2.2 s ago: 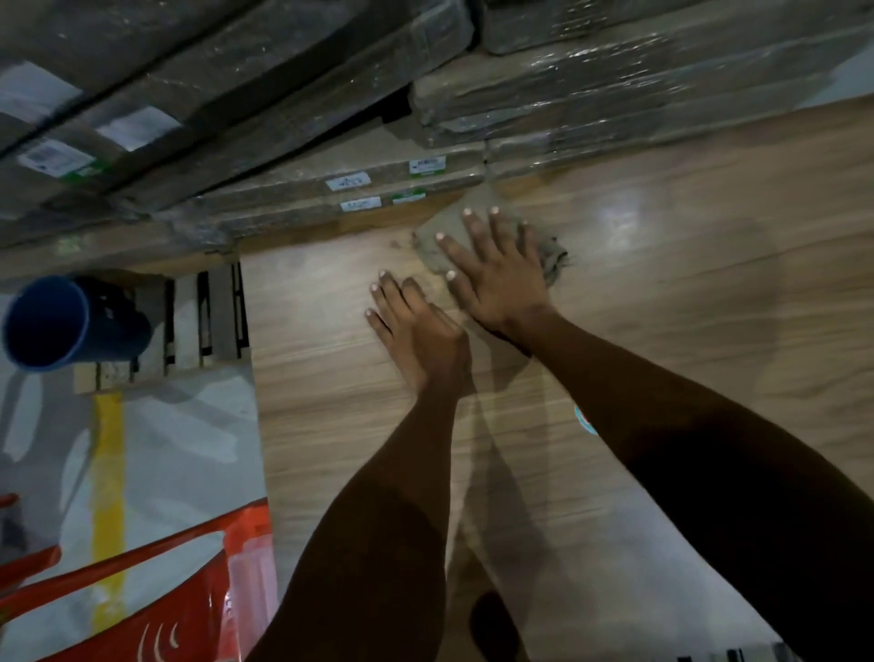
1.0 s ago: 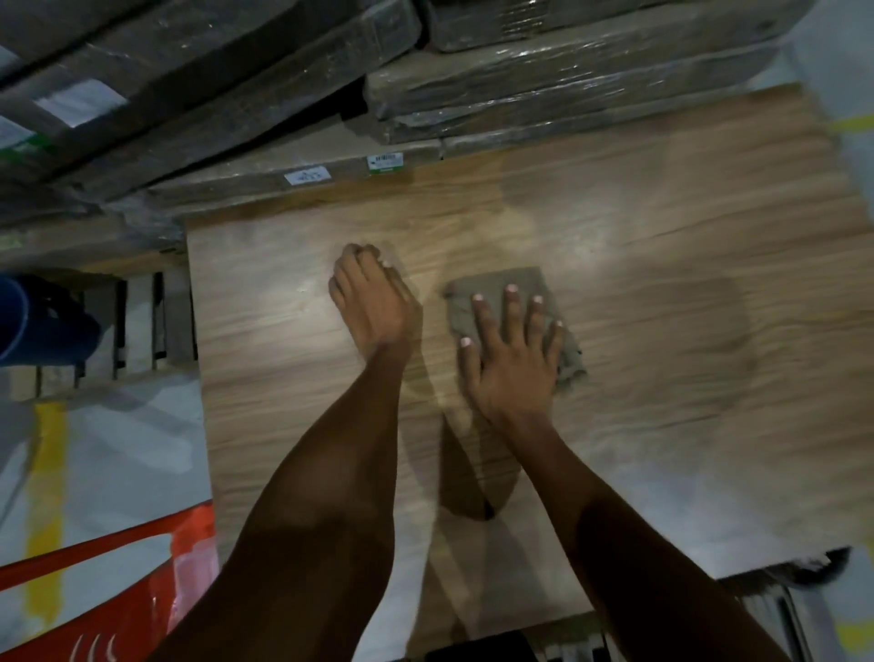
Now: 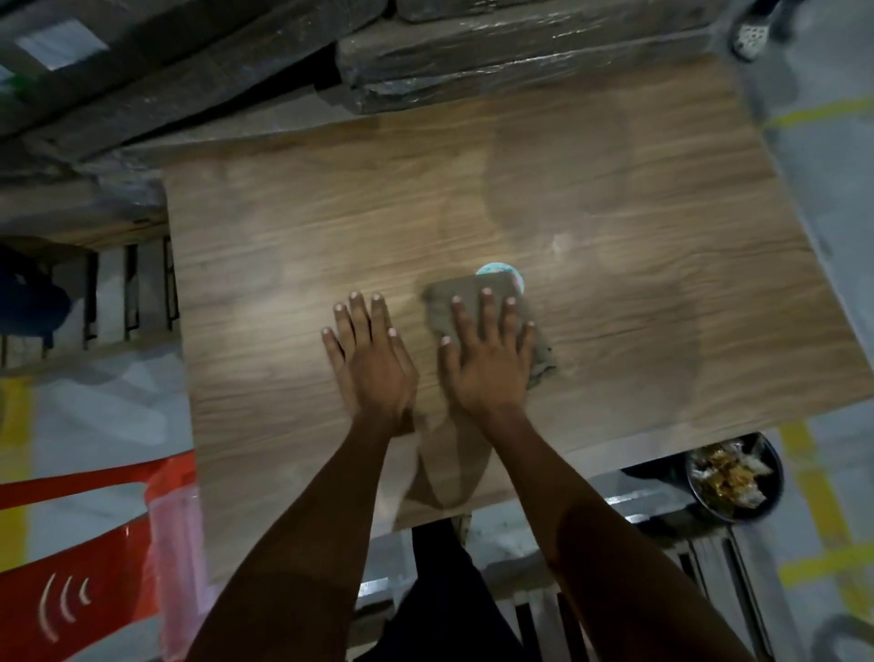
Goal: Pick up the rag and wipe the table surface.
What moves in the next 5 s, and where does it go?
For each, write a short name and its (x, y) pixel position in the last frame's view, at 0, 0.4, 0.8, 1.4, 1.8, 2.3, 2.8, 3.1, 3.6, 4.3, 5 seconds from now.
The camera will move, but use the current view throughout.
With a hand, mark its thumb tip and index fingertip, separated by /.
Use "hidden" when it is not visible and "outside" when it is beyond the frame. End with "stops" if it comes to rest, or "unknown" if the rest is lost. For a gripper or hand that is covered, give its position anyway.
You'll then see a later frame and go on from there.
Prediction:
folded gray-brown rag: (485, 332) (496, 377) (486, 423) (587, 438) (583, 426) (597, 388) (565, 327) (518, 296) (535, 255) (497, 200) (457, 150)
left hand: (387, 334)/(368, 299) (387, 334)/(371, 300) (391, 337)/(374, 305) (431, 333)/(425, 314) (478, 331)/(464, 302) (476, 321)/(462, 302) (455, 301)/(420, 264) (459, 299)/(421, 262) (451, 296)/(422, 263) stops
right hand: (451, 340)/(464, 301) (463, 394)/(472, 350) (448, 438)/(461, 392) (545, 431)/(575, 395) (543, 416)/(572, 383) (555, 375)/(586, 345) (527, 314)/(559, 290) (480, 298)/(505, 263) (498, 245)/(527, 221) (462, 200)/(478, 172) (422, 155)/(435, 125)

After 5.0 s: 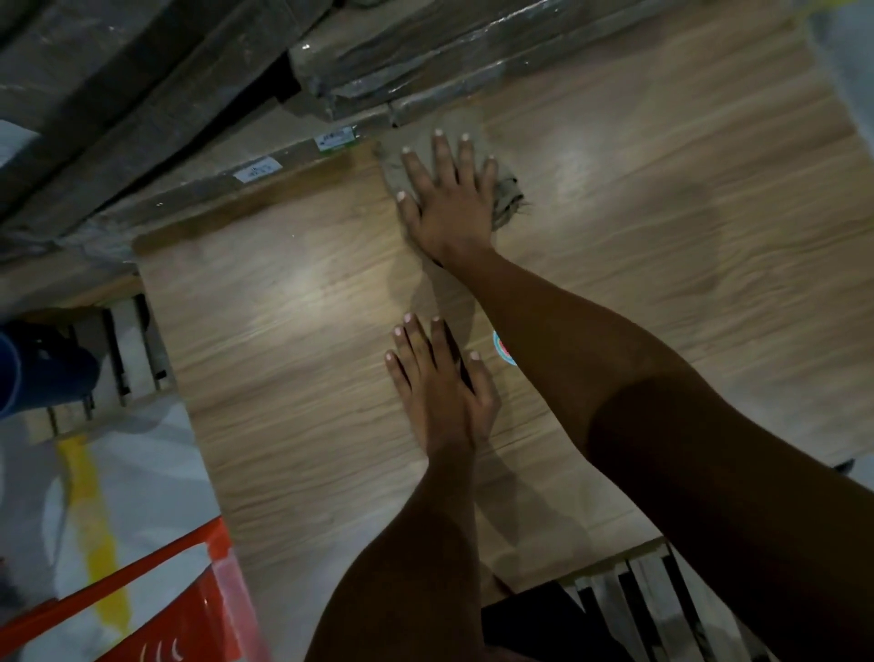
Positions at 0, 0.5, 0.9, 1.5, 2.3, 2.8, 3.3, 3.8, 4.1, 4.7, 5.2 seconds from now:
folded gray-brown rag: (448, 177) (463, 180) (532, 204) (541, 262) (538, 150) (527, 138) (575, 155) (609, 217) (621, 241) (617, 304) (687, 372)
left hand: (468, 356)/(432, 320) (468, 357)/(431, 320) (469, 359)/(431, 323) (469, 359)/(431, 322) (514, 234)/(474, 210) (513, 232)/(473, 208) (507, 236)/(476, 208) (508, 235)/(476, 208) (509, 237)/(477, 209) (506, 241)/(474, 218) (524, 261)/(500, 237)
right hand: (408, 194)/(417, 150) (421, 189)/(444, 148) (503, 236)/(528, 184) (512, 292)/(524, 245) (511, 173)/(525, 115) (503, 158)/(506, 109) (549, 175)/(561, 126) (578, 230)/(601, 180) (592, 261)/(611, 208) (591, 326)/(602, 272) (650, 377)/(683, 331)

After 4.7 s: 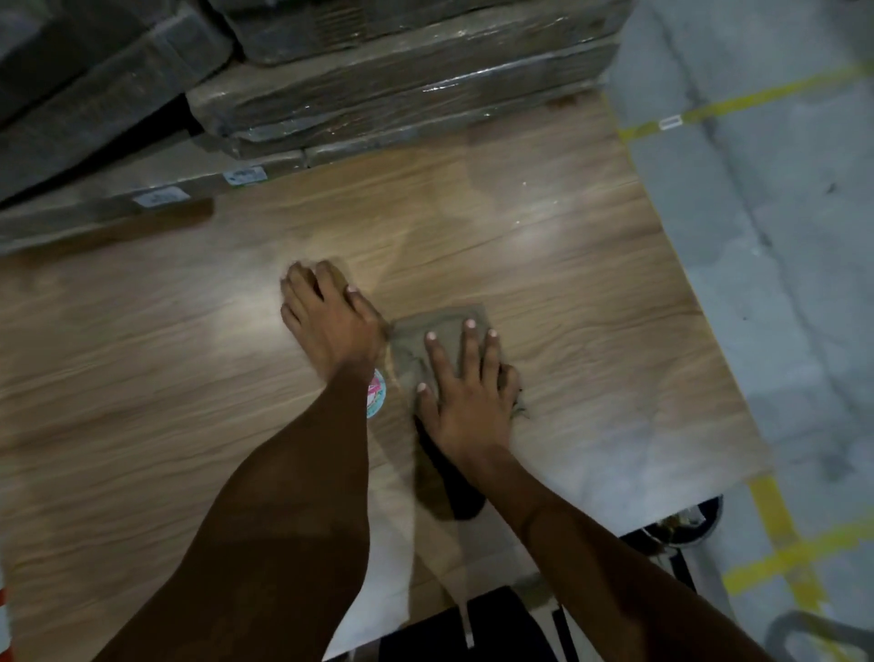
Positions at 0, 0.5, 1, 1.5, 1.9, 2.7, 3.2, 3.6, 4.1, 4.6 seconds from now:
folded gray-brown rag: (449, 366) (509, 435) (517, 497) (555, 513) (524, 475) (488, 359) (478, 295) (473, 237) (468, 180) (473, 186)
left hand: (351, 297)/(325, 272) (368, 318)/(351, 292) (416, 437)/(396, 409) (431, 492)/(405, 460) (432, 443)/(397, 423) (387, 297)/(366, 269) (385, 247)/(363, 240) (394, 244)/(358, 235) stops
right hand: (424, 385)/(437, 334) (476, 438)/(508, 395) (491, 516)/(507, 459) (521, 530)/(542, 473) (493, 511)/(500, 446) (448, 364)/(485, 316) (438, 305)/(466, 255) (434, 246)/(466, 203) (428, 183)/(463, 149) (438, 193)/(464, 155)

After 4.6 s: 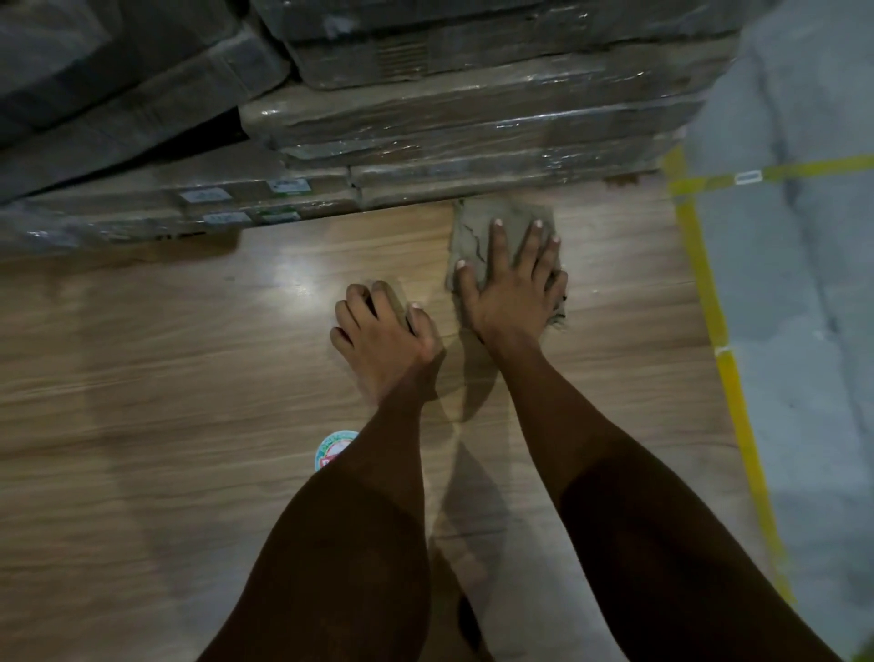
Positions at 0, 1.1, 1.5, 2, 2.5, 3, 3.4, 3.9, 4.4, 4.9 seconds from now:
folded gray-brown rag: (507, 262) (541, 501) (541, 504) (544, 507) (644, 594) (684, 577) (700, 550) (676, 549) (626, 513) (628, 470)
left hand: (413, 310)/(379, 294) (416, 318)/(391, 304) (481, 357)/(475, 348) (469, 511)/(435, 481) (475, 526)/(442, 495) (474, 527)/(440, 495) (473, 522)/(439, 493) (470, 523)/(437, 490) (472, 523)/(441, 492) (483, 450)/(443, 422)
right hand: (468, 265)/(504, 226) (502, 500)/(547, 463) (502, 500)/(548, 464) (512, 514)/(546, 470) (622, 598)/(652, 557) (648, 576)/(697, 553) (660, 548)/(712, 532) (633, 526)/(689, 517) (583, 504)/(639, 481) (583, 472)/(631, 434)

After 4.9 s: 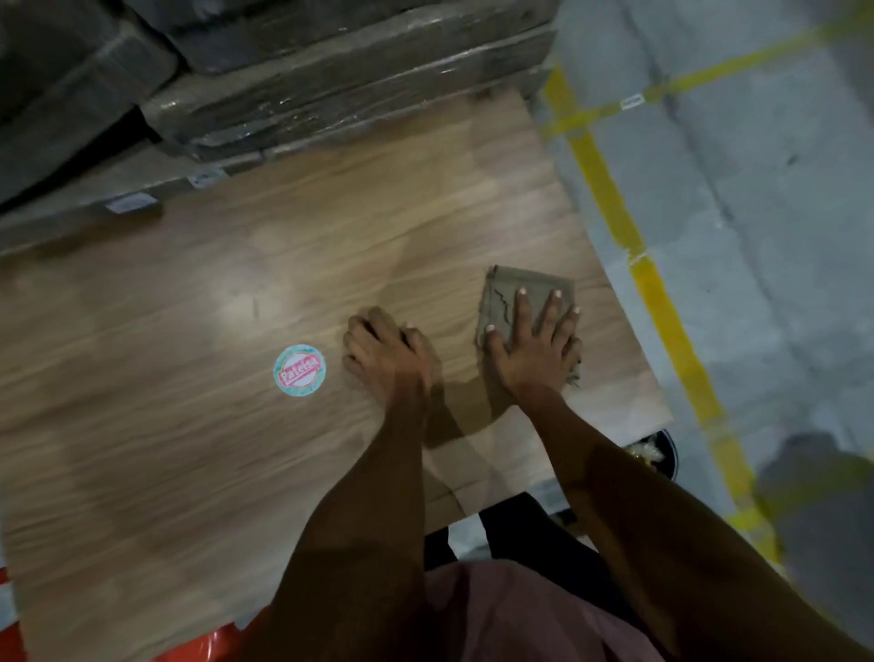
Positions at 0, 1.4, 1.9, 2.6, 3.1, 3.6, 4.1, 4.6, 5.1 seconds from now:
folded gray-brown rag: (529, 322) (445, 206) (444, 194) (443, 192) (416, 157) (479, 129) (456, 152) (528, 215) (531, 294)
left hand: (409, 332)/(374, 321) (414, 296)/(373, 290) (411, 287)/(371, 281) (365, 230)/(329, 203) stops
right hand: (494, 331)/(526, 295) (417, 222)/(438, 184) (416, 210)/(433, 172) (414, 207)/(432, 167) (404, 182)/(398, 144) (444, 141)/(474, 112) (438, 180)/(444, 138) (495, 219)/(532, 200) (502, 311)/(527, 272)

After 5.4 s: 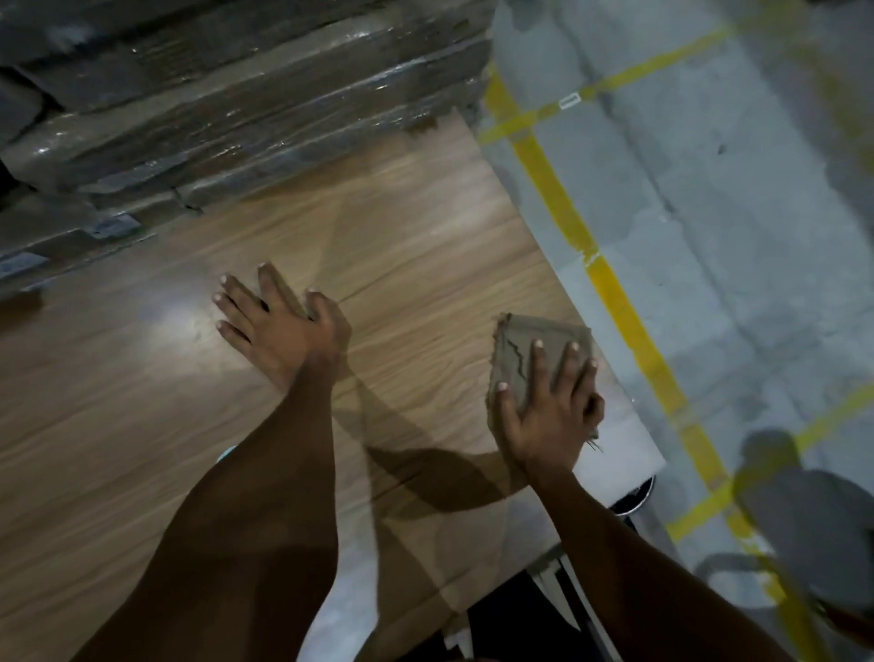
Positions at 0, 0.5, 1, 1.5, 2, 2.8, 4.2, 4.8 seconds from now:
folded gray-brown rag: (544, 375) (547, 378) (544, 375) (551, 377) (560, 383) (599, 439) (429, 616) outside
left hand: (310, 295)/(259, 271) (367, 326)/(330, 292) (439, 412)/(397, 373) (437, 409)/(395, 371) (434, 407)/(394, 373) (433, 407)/(396, 374) (386, 621)/(383, 609) outside
right hand: (506, 388)/(540, 348) (512, 384)/(547, 346) (509, 384)/(545, 346) (516, 384)/(554, 350) (520, 385)/(566, 361) (562, 436)/(612, 422) (431, 594)/(448, 567) outside

